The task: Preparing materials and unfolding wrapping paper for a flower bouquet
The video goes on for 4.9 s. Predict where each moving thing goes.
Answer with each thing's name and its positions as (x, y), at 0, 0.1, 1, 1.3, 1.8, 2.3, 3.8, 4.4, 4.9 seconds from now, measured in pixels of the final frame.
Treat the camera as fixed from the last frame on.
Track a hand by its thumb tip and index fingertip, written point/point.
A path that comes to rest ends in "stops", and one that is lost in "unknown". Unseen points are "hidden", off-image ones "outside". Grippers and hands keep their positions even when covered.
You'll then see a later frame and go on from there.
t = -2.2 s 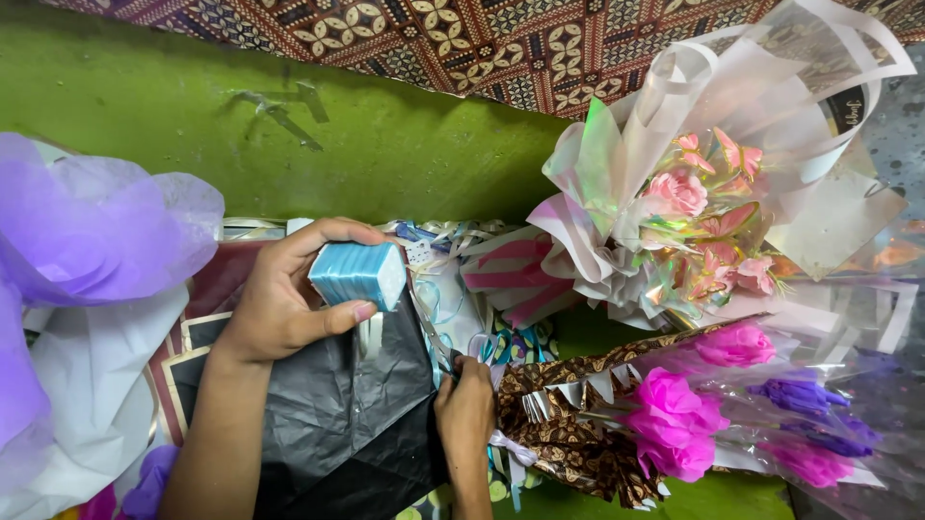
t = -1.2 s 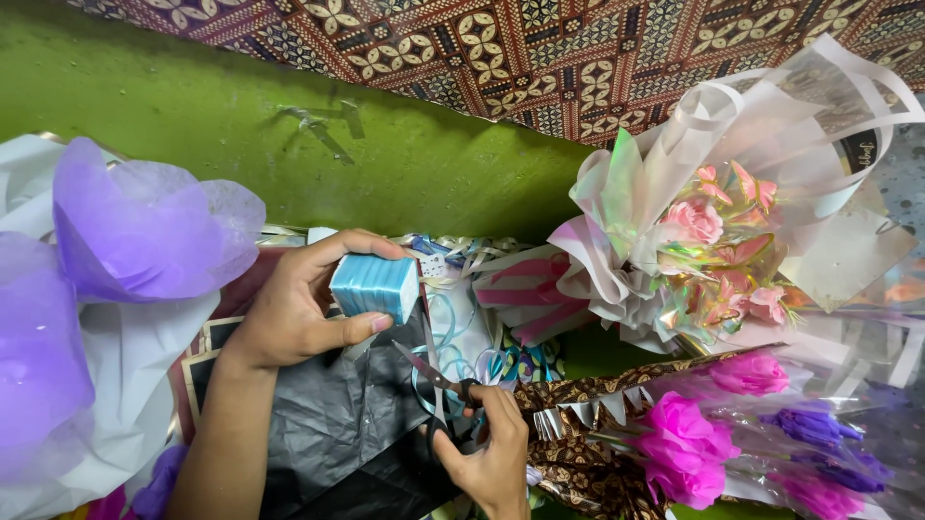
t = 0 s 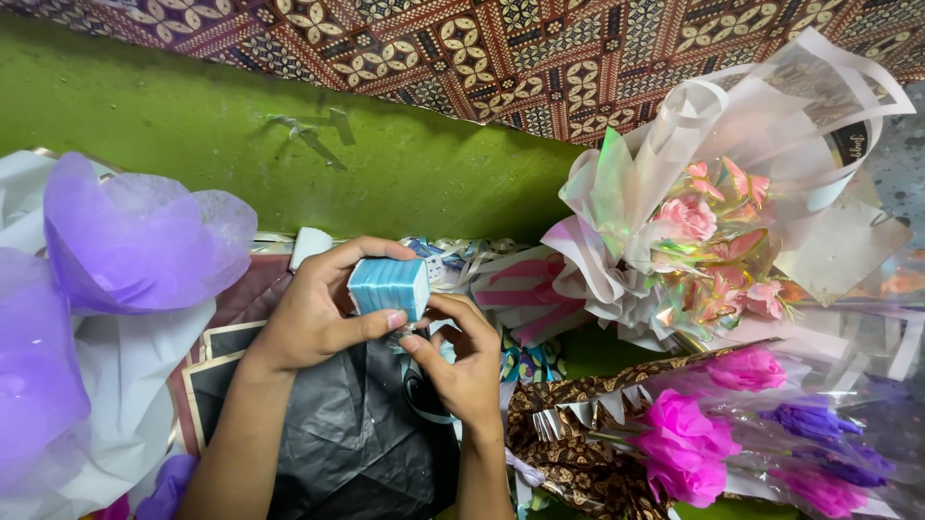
foam block wrapped in blue ribbon: (387, 287) (387, 289) (400, 278) (401, 280) (405, 283) (402, 283) (405, 304) (417, 301) (429, 318)
left hand: (404, 318)/(412, 258) (401, 317)/(407, 251) (413, 300)/(415, 245) (417, 296)/(416, 247) (420, 301)/(414, 251) (410, 318)/(420, 247) (419, 340)/(424, 280) (419, 332)/(440, 272) (419, 362)/(449, 278)
right hand: (405, 335)/(421, 299) (402, 328)/(413, 305) (447, 321)/(457, 301) (427, 307)/(437, 288) (421, 296)/(423, 289) (416, 299)/(419, 292) (426, 294)/(432, 283) (439, 289)/(419, 276) (464, 308)/(429, 298)

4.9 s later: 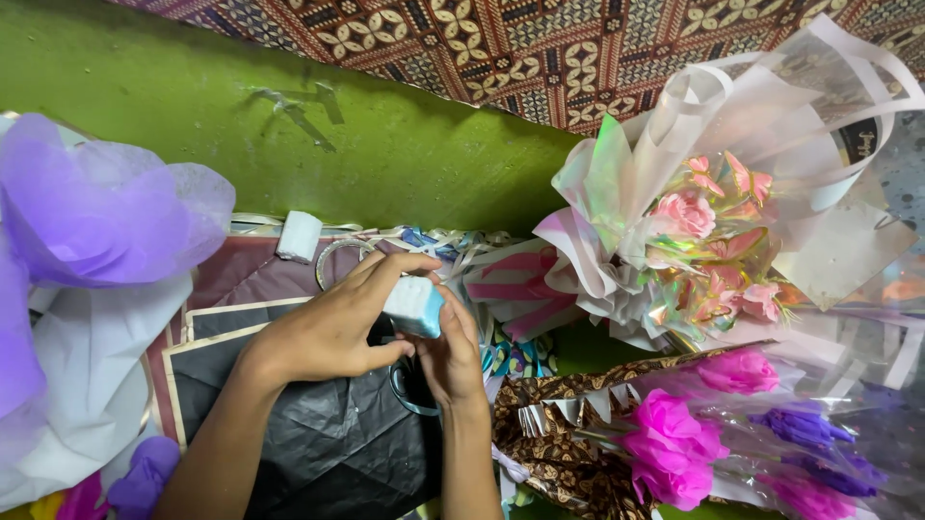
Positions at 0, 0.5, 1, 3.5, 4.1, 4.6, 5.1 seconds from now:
foam block wrapped in blue ribbon: (415, 306) (401, 296) (368, 254) (340, 301) (333, 295) (336, 300) (330, 310)
black-handled scissors: hidden (404, 343) (408, 354) (433, 373) (433, 373) (433, 373) hidden
purple paper flower on a stick: hidden hidden hidden hidden (387, 298) (389, 310) (475, 311)
left hand: (402, 351)/(436, 265) (395, 323)/(419, 267) (378, 280)/(367, 222) (350, 317)/(334, 274) (339, 312)/(326, 275) (338, 317)/(333, 279) (328, 325)/(335, 289)
right hand: (452, 298)/(417, 286) (404, 355)/(398, 350) (385, 380)/(393, 379) outside (403, 397)/(446, 355) (425, 387)/(416, 383) (423, 366)/(427, 347)

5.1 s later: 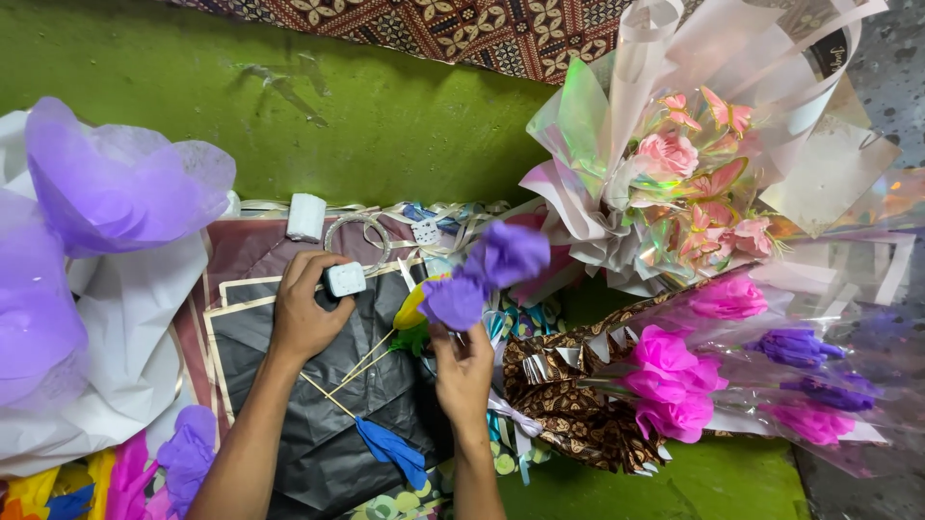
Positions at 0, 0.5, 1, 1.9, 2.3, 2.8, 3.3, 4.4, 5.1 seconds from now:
purple paper flower on a stick: (483, 274) (432, 232) (426, 244) (374, 248) (362, 230) (356, 233) (360, 236) (346, 234) (343, 259)
green paper flower on a stick: (410, 339) (410, 339) (410, 339) (410, 339) (410, 339) (405, 296) (426, 250) (359, 243) (361, 250)
yellow paper flower with a pink tip: (413, 305) (413, 305) (413, 305) (413, 305) (413, 305) (413, 305) (413, 305) (413, 305) (446, 274)
left hand: (344, 297)/(347, 261) (353, 308)/(361, 270) (354, 308)/(360, 270) (355, 306)/(355, 271) (366, 300)/(349, 268) (374, 300)/(351, 270) (373, 302)/(354, 270) (375, 301)/(348, 271) (382, 306)/(344, 270)
right hand: (435, 327)/(438, 309) (380, 276)/(380, 275) (389, 281)/(382, 281) (378, 282)/(372, 279) (382, 333)/(398, 350) (396, 352)/(395, 354) (400, 271)/(403, 271) (388, 326)/(396, 330) (407, 299)/(410, 301)

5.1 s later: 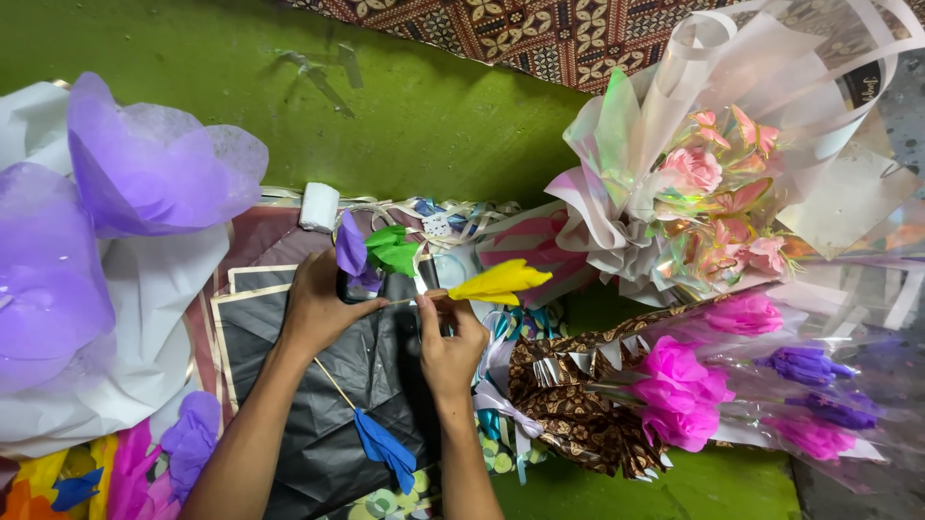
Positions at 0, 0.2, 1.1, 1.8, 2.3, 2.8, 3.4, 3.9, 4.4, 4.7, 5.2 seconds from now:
purple paper flower on a stick: (353, 251) (353, 253) (360, 270) (358, 262) (353, 264) (358, 266) (353, 252) (352, 248) (351, 245) (351, 250) (352, 255)
green paper flower on a stick: (392, 248) (391, 251) (382, 250) (381, 238) (376, 240) (381, 244) (380, 233) (376, 229) (375, 226) (375, 229) (376, 234)
yellow paper flower with a pink tip: (499, 282) (457, 274) (410, 247) (408, 234) (402, 236) (408, 239) (405, 227) (403, 223) (400, 220) (399, 222) (403, 229)
blue paper flower on a stick: (386, 448) (386, 448) (386, 448) (435, 377) (420, 285) (390, 286) (375, 291) (370, 287) (368, 282) (367, 285) (368, 291)
orange paper flower on a stick: (25, 503) (25, 503) (25, 503) (25, 503) (25, 503) (25, 503) (25, 503) (25, 503) (45, 513) (155, 480) (475, 254)
left hand: (391, 302)/(356, 264) (391, 299)/(360, 270) (383, 305)/(363, 273) (388, 303)/(365, 270) (377, 300)/(367, 282) (369, 309)/(360, 281) (364, 307)/(361, 282) (381, 299)/(369, 269) (381, 298)/(372, 262) (384, 298)/(370, 263) (383, 299)/(364, 275)
right hand: (420, 296)/(423, 299) (397, 284)/(402, 284) (357, 357)/(376, 355) (400, 329)/(404, 314) (374, 287)/(370, 282) (374, 292)/(369, 294) (370, 293)/(368, 299) unknown

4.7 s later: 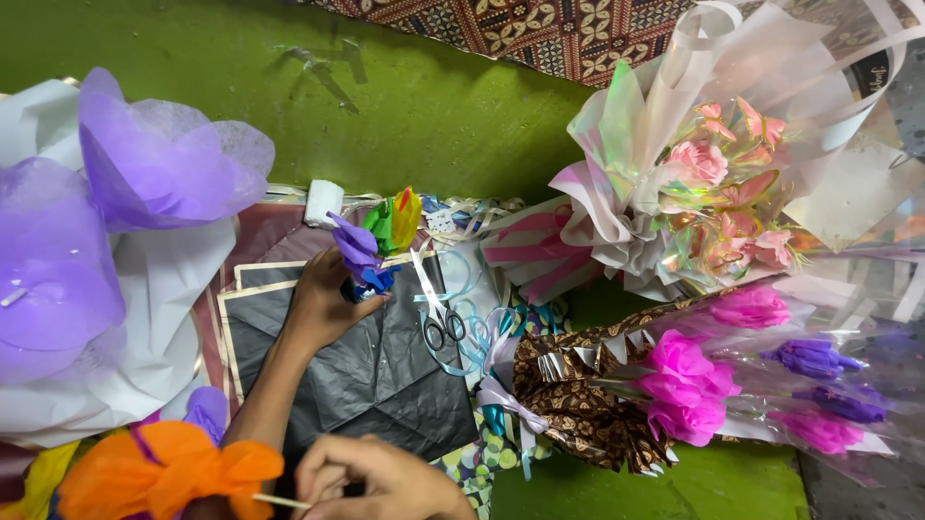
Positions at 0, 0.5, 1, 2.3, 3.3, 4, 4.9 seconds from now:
purple paper flower on a stick: (357, 246) (358, 251) (360, 255) (353, 258) (350, 254) (364, 267) (327, 205)
green paper flower on a stick: (380, 225) (382, 230) (385, 232) (379, 232) (375, 231) (388, 243) (360, 201)
blue paper flower on a stick: (373, 280) (373, 286) (380, 291) (374, 295) (369, 293) (385, 308) (316, 251)
orange paper flower on a stick: (166, 471) (480, 249) (452, 264) (413, 258) (410, 256) (424, 264) (361, 232)
magenta paper flower on a stick: (141, 461) (141, 461) (141, 461) (196, 436) (455, 314) (460, 267) (381, 258)
yellow paper flower on a stick: (111, 465) (111, 465) (111, 465) (172, 444) (384, 339) stops
left hand: (389, 294)/(375, 259) (389, 295)/(370, 270) (378, 299)/(366, 274) (380, 299)/(367, 258) (373, 295)/(367, 268) (367, 301)/(363, 275) (372, 293)/(365, 273)
right hand: (308, 519)/(293, 488) (429, 308)/(425, 303) (395, 282)/(393, 290) (223, 444)/(191, 442) (427, 358)/(428, 356) (417, 284)/(417, 280) (364, 395)/(389, 398)

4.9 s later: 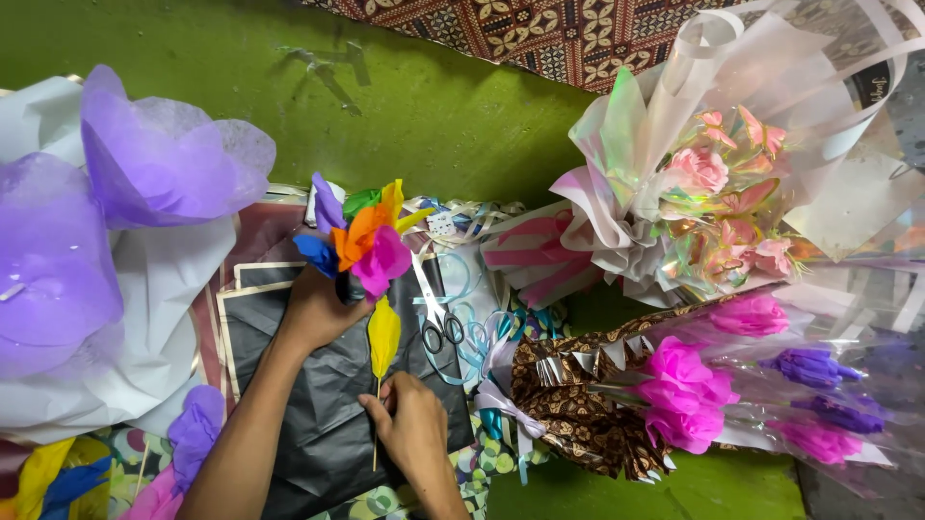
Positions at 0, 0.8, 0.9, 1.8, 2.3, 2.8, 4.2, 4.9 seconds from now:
foam block wrapped in blue ribbon: hidden hidden hidden hidden hidden (387, 297) (372, 230) (372, 230)
purple paper flower on a stick: (328, 207) (358, 212) (360, 212) (373, 210) (366, 204) (342, 172) (304, 215) (304, 215)
green paper flower on a stick: (361, 204) (394, 220) (396, 220) (407, 216) (399, 204) hidden (269, 226) (269, 226)
yellow paper flower with a pink tip: (400, 208) (427, 238) (429, 236) (438, 226) (433, 208) (424, 212) (259, 245) (259, 245)
blue paper flower on a stick: (317, 253) (335, 254) (339, 253) (354, 251) (355, 248) (329, 222) hidden (248, 216)
orange paper flower on a stick: (361, 234) (386, 248) (389, 248) (397, 245) (395, 233) (353, 190) hidden hidden
magenta paper flower on a stick: (382, 260) (385, 279) (389, 277) (402, 274) (404, 264) (376, 226) (263, 264) (263, 264)
yellow paper flower on a stick: (383, 337) (459, 293) (467, 291) (432, 285) (432, 269) (398, 215) (234, 289) (234, 289)
left hand: (372, 295)/(365, 275) (375, 303)/(364, 260) (374, 302)/(365, 256) (380, 302)/(358, 275) (378, 300)/(361, 271) (387, 323)/(374, 273) (341, 284)/(324, 316) (365, 280)/(364, 278)
right hand: (363, 398)/(388, 401) (410, 283)/(407, 281) (409, 284)/(407, 284) (409, 294)/(403, 286) (396, 289)/(399, 270) (373, 302)/(396, 275) (376, 277)/(391, 261) (431, 322)/(451, 307)

